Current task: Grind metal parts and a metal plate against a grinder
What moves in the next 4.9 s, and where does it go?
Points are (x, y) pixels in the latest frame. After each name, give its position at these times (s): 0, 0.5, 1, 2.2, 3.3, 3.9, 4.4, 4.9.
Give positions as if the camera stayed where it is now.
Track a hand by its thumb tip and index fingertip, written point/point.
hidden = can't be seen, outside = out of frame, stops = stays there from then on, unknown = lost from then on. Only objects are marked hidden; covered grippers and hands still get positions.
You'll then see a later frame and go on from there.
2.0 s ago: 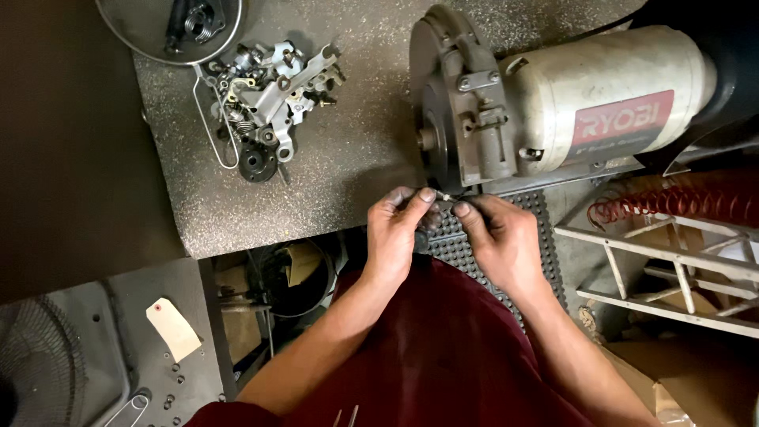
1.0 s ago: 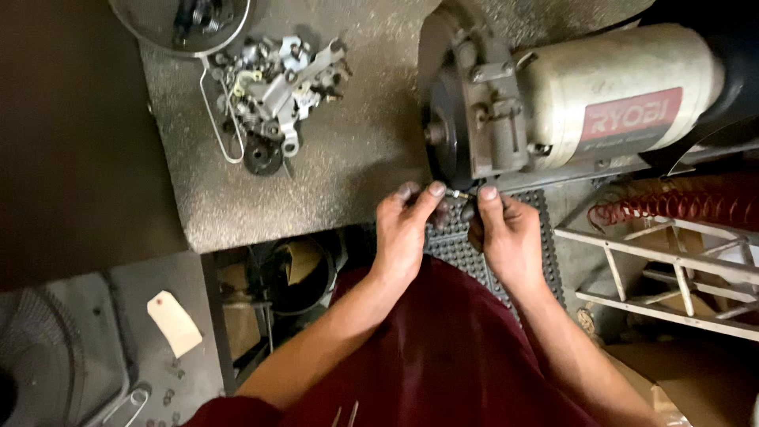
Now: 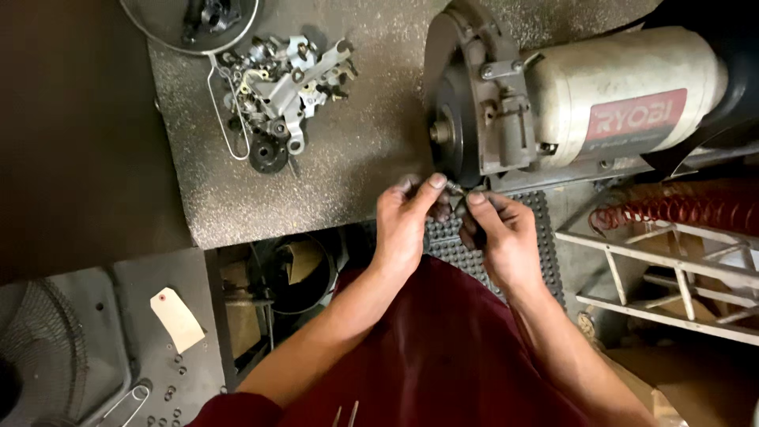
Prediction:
thin threaded metal stud: (457, 189) (462, 192) (464, 191) (459, 190) (472, 198) (462, 197) stops
left hand: (443, 177)/(440, 189) (448, 181)/(445, 192) (449, 182)/(447, 191) (454, 189)/(447, 195) (468, 191)/(460, 198) (466, 201)/(461, 204) (467, 196)/(461, 207) (461, 195)/(461, 205)
right hand: (471, 193)/(464, 218) (478, 194)/(466, 213) (482, 192)/(473, 213) (470, 201)/(457, 218) (472, 208)/(462, 226) (464, 217)/(453, 230) (461, 209)/(452, 220) (459, 208)/(457, 221)

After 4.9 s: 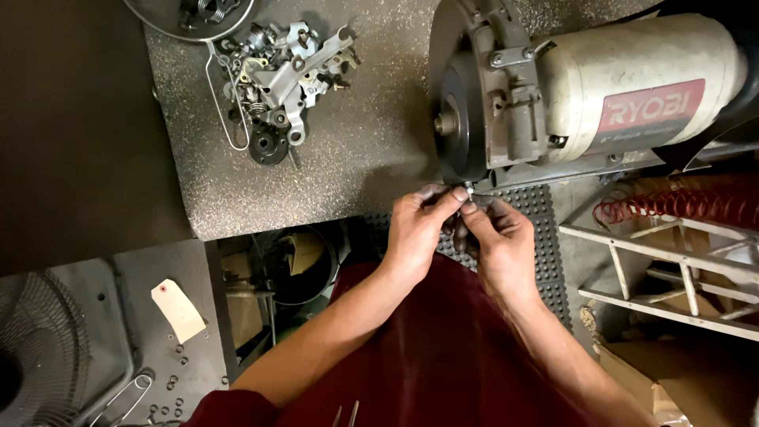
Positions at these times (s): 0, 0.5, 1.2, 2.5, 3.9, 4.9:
left hand: (465, 190)/(465, 200) (473, 190)/(467, 194) (476, 192)/(470, 198) (481, 187)/(474, 196) (467, 196)/(467, 202) (475, 198)/(475, 199)
right hand: (464, 204)/(461, 217) (471, 202)/(470, 213) (475, 207)/(477, 218) (475, 204)/(480, 222) (465, 204)/(462, 215) (482, 217)/(479, 212)

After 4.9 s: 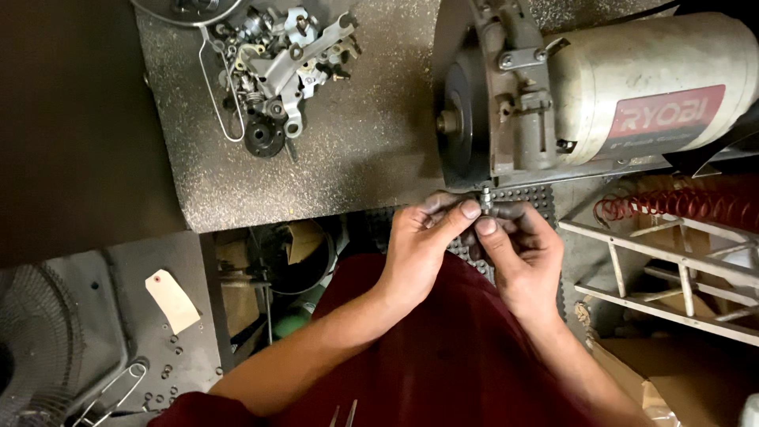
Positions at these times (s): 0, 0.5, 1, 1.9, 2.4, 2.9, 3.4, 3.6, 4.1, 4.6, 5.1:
thin threaded metal stud: (486, 200) (471, 195) (472, 194) (466, 196) (448, 199) (359, 187) (280, 137) (331, 100) (342, 124) (316, 74) outside
left hand: (477, 204)/(477, 204) (463, 198)/(462, 204) (471, 192)/(467, 198) (458, 204)/(451, 194) (425, 198)/(429, 193) (324, 186)/(322, 178) (217, 145)/(229, 156) (214, 150)/(223, 147) outside (213, 96)/(208, 91) (209, 155)/(212, 149)
right hand: (483, 223)/(480, 217) (470, 211)/(472, 216) (470, 206)/(474, 212) (463, 209)/(458, 209) (454, 213)/(440, 216) (360, 196)/(359, 194) (248, 135)/(257, 129) (306, 104)/(314, 106) (329, 123)/(332, 125) (276, 59)/(286, 64) (249, 62)/(250, 43)

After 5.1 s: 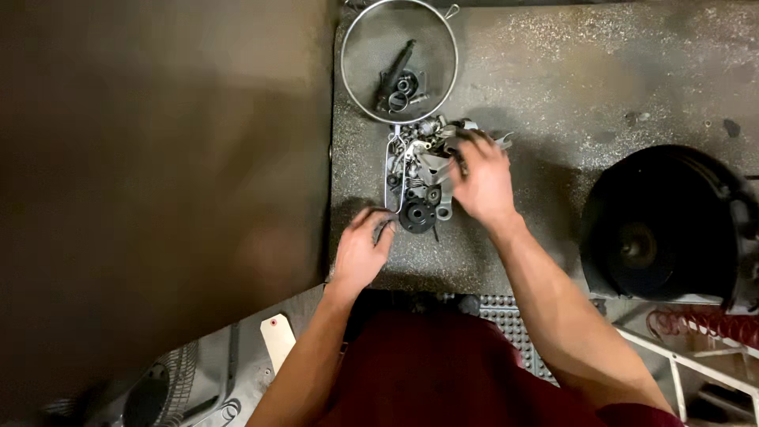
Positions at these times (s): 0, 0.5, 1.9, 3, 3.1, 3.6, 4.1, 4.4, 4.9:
left hand: (391, 225)/(395, 221) (395, 220)/(394, 210) (622, 308)/(616, 301) (633, 302)/(619, 301) (632, 301)/(619, 302) (631, 308)/(620, 303) (619, 297)/(609, 296) (619, 295)/(607, 295) (635, 301)/(621, 299)
right hand: (445, 159)/(450, 146) (415, 172)/(415, 164) (635, 306)/(620, 309) (641, 301)/(624, 307) (642, 303)/(624, 310) (641, 308)/(629, 314) (638, 301)/(628, 307) stops

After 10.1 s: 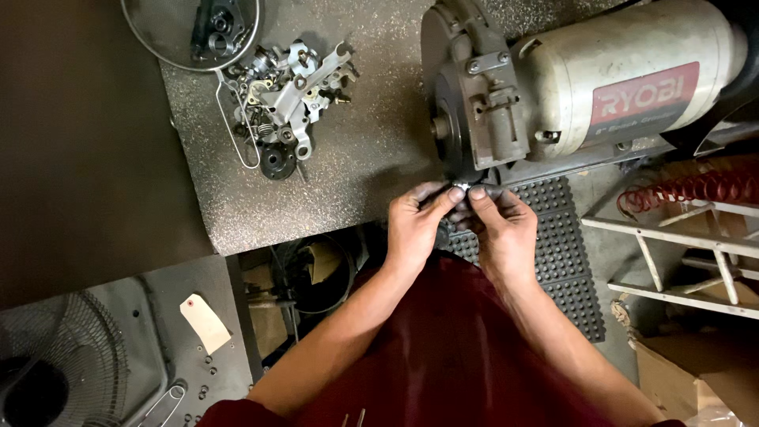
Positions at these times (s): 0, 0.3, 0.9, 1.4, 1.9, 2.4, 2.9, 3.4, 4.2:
short shiny hex-head fitting: (463, 186) (469, 188) (458, 187) (471, 187) (469, 185) (479, 184) (472, 191) (468, 212) (464, 187)
left hand: (460, 190)/(455, 185) (468, 191)/(460, 191) (458, 191)/(453, 186) (466, 192)/(460, 186) (463, 190)/(455, 187) (470, 185)/(460, 185) (469, 194)/(459, 195) (464, 223)/(459, 193) (458, 193)/(449, 190)
right hand: (472, 189)/(469, 196) (479, 192)/(473, 197) (471, 186)/(464, 198) (483, 186)/(473, 197) (477, 192)/(470, 200) (483, 185)/(475, 190) (479, 195)/(469, 197) (482, 221)/(464, 210) (469, 193)/(460, 196)

